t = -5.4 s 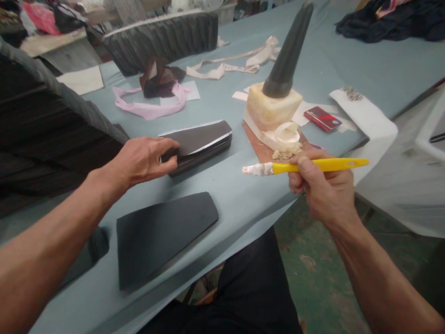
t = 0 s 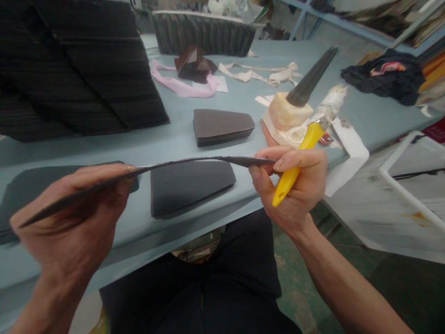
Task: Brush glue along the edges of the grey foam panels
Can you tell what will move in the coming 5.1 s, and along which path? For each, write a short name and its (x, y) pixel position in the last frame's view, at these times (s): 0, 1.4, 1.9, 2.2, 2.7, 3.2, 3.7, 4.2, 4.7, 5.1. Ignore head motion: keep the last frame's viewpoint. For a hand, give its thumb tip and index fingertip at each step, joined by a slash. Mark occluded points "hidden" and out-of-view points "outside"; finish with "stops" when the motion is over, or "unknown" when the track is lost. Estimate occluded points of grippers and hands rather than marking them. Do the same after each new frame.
yellow-handled glue brush: (310, 141) (243, 157) (243, 158) (244, 159) (244, 161) (242, 162) (241, 163) (241, 164) (242, 163) (244, 160)
grey foam panel: (170, 164) (183, 171) (191, 174) (191, 176) (196, 177) stops
right hand: (251, 168)/(277, 176) (229, 163)/(238, 162) unknown

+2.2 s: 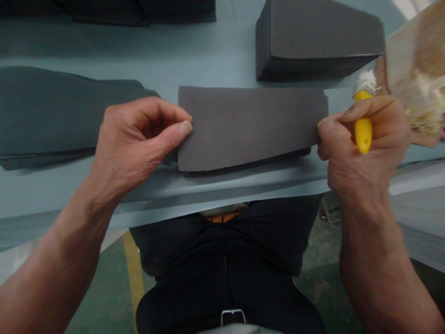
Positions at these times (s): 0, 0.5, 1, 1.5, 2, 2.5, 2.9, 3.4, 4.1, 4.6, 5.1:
yellow-handled glue brush: (373, 111) (365, 115) (362, 118) (360, 119) (359, 120) (359, 119) (366, 113) (372, 110) (370, 111) (361, 116) (356, 120)
grey foam panel: (250, 125) (256, 129) (258, 131) (258, 131) (258, 131) (258, 131) (255, 130) (256, 129) (254, 130) (250, 132) (248, 132)
left hand: (190, 127)/(191, 125) (198, 135)/(199, 132) (199, 136)/(200, 136) (200, 138)/(201, 139) (201, 139)/(201, 139) (199, 139)/(203, 140) (203, 136)/(201, 137) (202, 136)/(200, 137) (200, 134)/(197, 134) stops

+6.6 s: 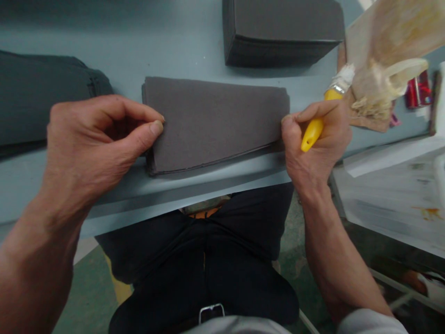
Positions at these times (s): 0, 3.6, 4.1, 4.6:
yellow-handled glue brush: (327, 108) (331, 110) (332, 112) (340, 118)
grey foam panel: (217, 122) hidden hidden (208, 130)
right hand: (284, 119)/(294, 122) (296, 123)/(304, 121) (300, 124)/(306, 122) (302, 122)/(309, 126)

